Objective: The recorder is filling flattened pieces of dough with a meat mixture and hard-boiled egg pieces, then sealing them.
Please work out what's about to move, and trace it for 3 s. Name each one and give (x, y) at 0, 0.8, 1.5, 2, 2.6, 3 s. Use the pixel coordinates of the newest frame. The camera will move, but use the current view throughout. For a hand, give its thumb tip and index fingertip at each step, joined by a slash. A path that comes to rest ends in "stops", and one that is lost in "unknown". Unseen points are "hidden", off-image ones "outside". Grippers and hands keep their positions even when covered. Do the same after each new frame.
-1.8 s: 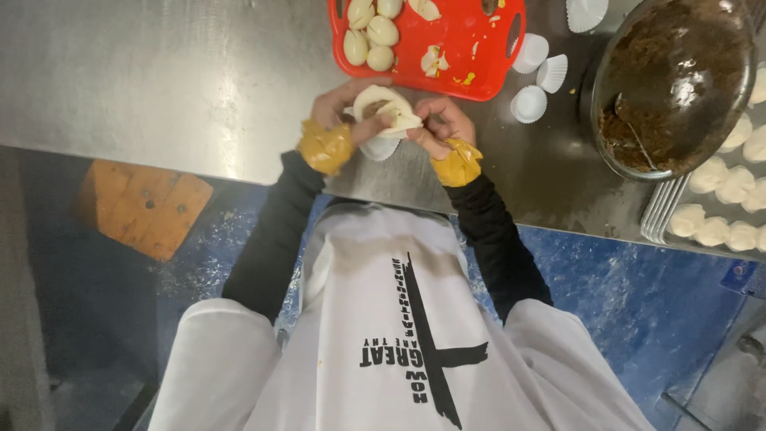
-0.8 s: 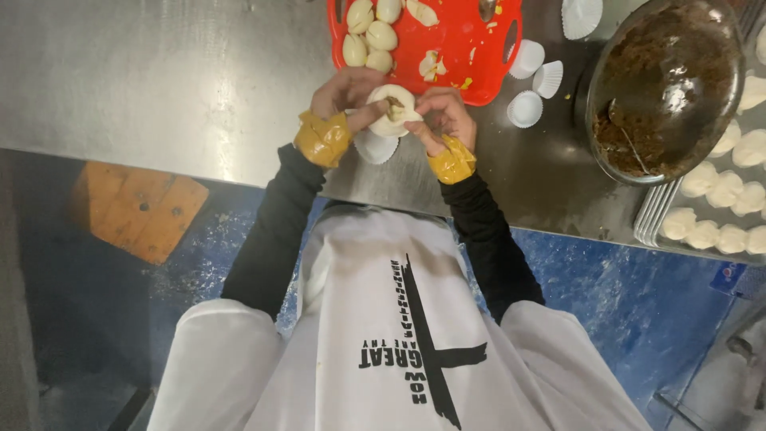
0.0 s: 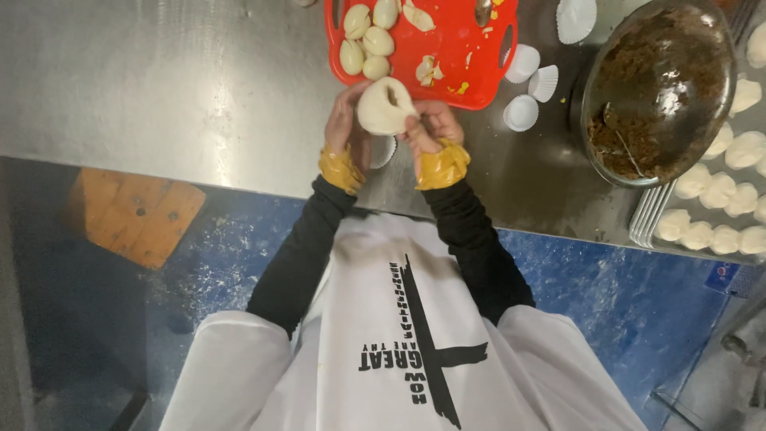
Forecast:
filled white dough bun: (385, 107) (390, 121) (384, 139) (381, 143) (372, 139) (380, 140)
white paper cup liner: (378, 150) (378, 150) (378, 150) (378, 150) (378, 150) (370, 121)
left hand: (342, 104)/(365, 84) (376, 72)/(405, 102) (364, 91)/(398, 118) (347, 110)/(391, 124) (302, 131)/(329, 138) (357, 130)/(350, 105)
right hand: (410, 119)/(415, 110) (394, 133)/(401, 117) (384, 150)/(385, 135) (379, 170)/(388, 122) (374, 159)/(366, 131) (382, 151)/(389, 117)

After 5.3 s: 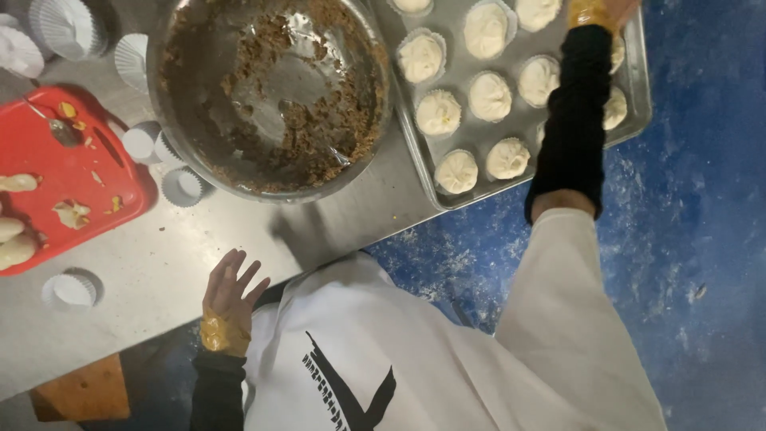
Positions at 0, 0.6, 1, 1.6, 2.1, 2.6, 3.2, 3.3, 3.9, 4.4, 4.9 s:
left hand: (230, 270)/(233, 252) (190, 276)/(194, 256) (65, 333)/(75, 319) outside outside outside outside outside outside outside outside

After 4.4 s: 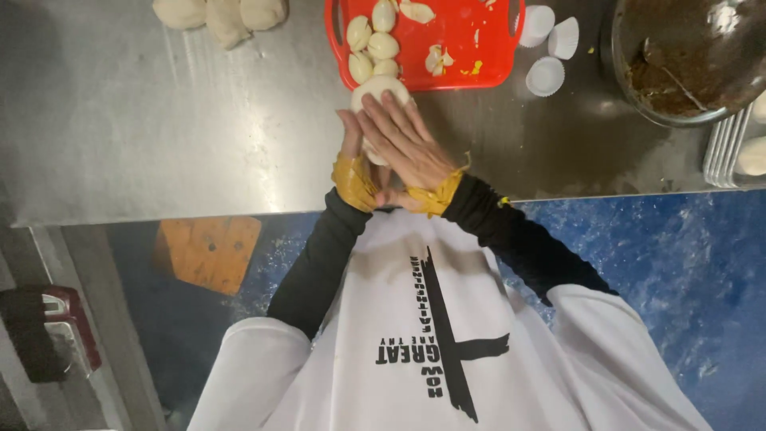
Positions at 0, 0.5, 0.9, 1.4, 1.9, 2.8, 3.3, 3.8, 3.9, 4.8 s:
round piece of white dough: (381, 114) (393, 122) (485, 148) (573, 157) (589, 122) (563, 120) (550, 118) (612, 68) (609, 67) (601, 66)
metal spoon coated with meat filling: (670, 74) (670, 74) (670, 74) (670, 74) (667, 62) (660, 34) (631, 18) hidden hidden hidden
left hand: (337, 111)/(385, 94) (366, 123)/(402, 103) (481, 141)/(495, 125) (552, 153)/(562, 134) (588, 124)/(581, 113) (564, 121)/(555, 104) (551, 123)/(540, 107) (611, 66)/(607, 53) (610, 64)/(605, 48) (598, 66)/(596, 52)
right hand: (370, 204)/(369, 112) (390, 205)/(407, 113) (496, 141)/(512, 123) (594, 142)/(604, 128) (668, 69)/(692, 55) (672, 55)/(667, 36) (649, 29)/(654, 13) (673, 5)/outside (669, 9)/(657, 18) (692, 30)/(682, 14)

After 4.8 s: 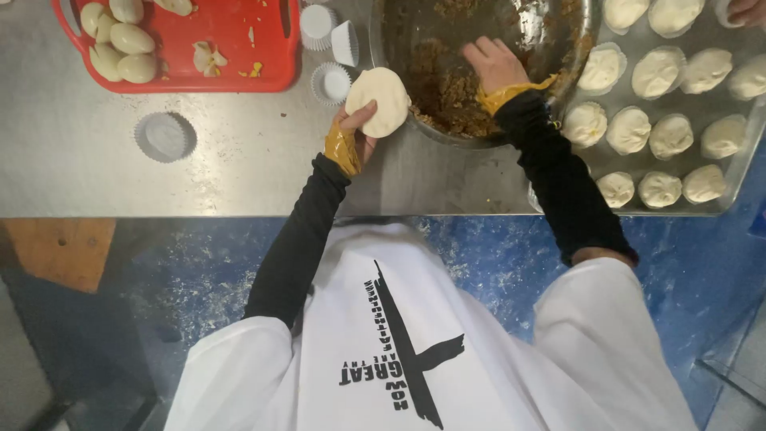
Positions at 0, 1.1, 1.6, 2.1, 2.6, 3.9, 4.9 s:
round piece of white dough: (377, 102) (382, 103) (386, 100) (406, 77) (431, 63) (393, 95) (408, 84)
metal spoon coated with meat filling: hidden (443, 104) (438, 87) (476, 67) (461, 84) (490, 93) (476, 88)
left hand: (368, 104)/(374, 87) (374, 105)/(381, 91) (378, 102)/(386, 87) (388, 63)/(398, 55) (417, 56)/(425, 44) (381, 94)/(389, 75) (392, 76)/(405, 58)
right hand: (484, 60)/(470, 45) (465, 116)/(451, 101) (459, 102)/(448, 89) (497, 86)/(489, 71) (482, 114)/(477, 94) (508, 97)/(500, 92) (496, 114)/(492, 101)

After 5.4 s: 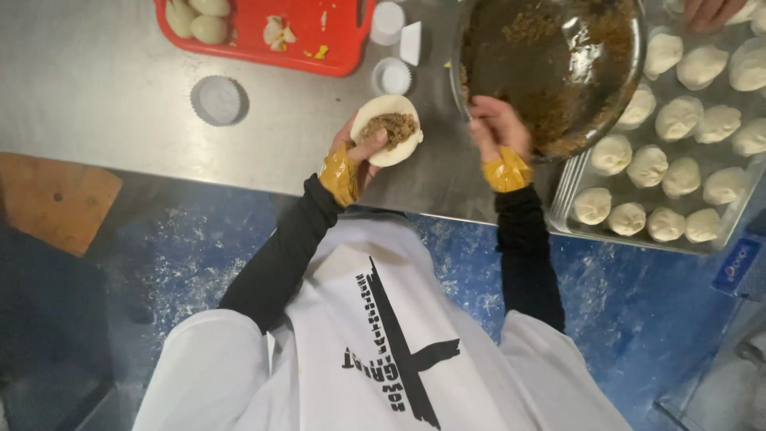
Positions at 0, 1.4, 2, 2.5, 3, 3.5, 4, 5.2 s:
round piece of white dough: (385, 131) (63, 118) (92, 100) (111, 83) (176, 45) (167, 43) (146, 25) (135, 31)
metal spoon coated with meat filling: (472, 98) (524, 97) stops
hard-boiled egg wedge: outside outside outside outside outside (146, 17) (106, 2) (111, 15)
left hand: (384, 133)/(387, 110) (50, 113)/(65, 96) (80, 94)/(96, 78) (95, 72)/(117, 63) (141, 19)/(179, 19) (165, 40)/(185, 22) (135, 18)/(170, 5) (142, 32)/(159, 15)
right hand: (474, 125)/(478, 102) outside outside outside (208, 14)/outside (178, 31)/(168, 14) (148, 42)/(132, 25) (147, 37)/(134, 21)

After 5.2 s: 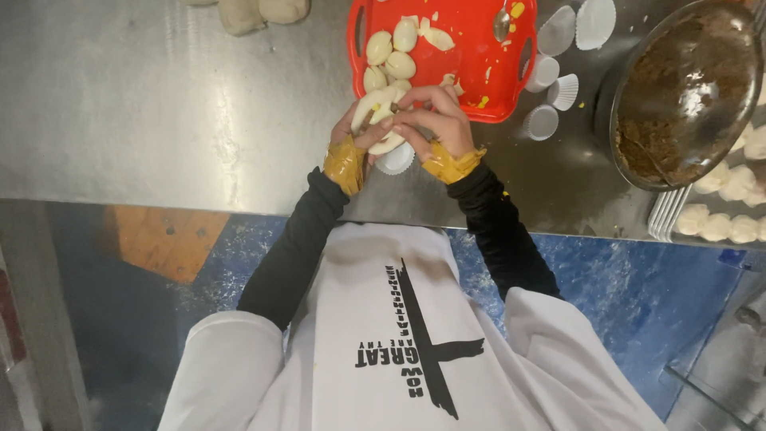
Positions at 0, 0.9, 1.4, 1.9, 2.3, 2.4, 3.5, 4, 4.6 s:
round piece of white dough: (381, 120) (381, 126) (381, 124) (382, 128) (384, 136) (383, 139) (506, 180) (548, 212) (560, 202)
hard-boiled egg wedge: (382, 114) (380, 122) (386, 133) (388, 136) (384, 149) (383, 150) hidden hidden hidden
left hand: (388, 121)/(388, 99) (388, 131)/(387, 95) (384, 118)/(392, 99) (380, 120)/(373, 90) (386, 141)/(384, 107) (386, 139)/(385, 108) (500, 181)/(512, 156) (548, 214)/(564, 193) (554, 186)/(557, 175)
right hand: (398, 129)/(398, 118) (409, 125)/(409, 108) (405, 115)/(416, 96) (407, 129)/(412, 112) (406, 143)/(413, 122) (404, 145)/(409, 115) (517, 192)/(532, 187) (548, 216)/(557, 203) (566, 208)/(579, 205)

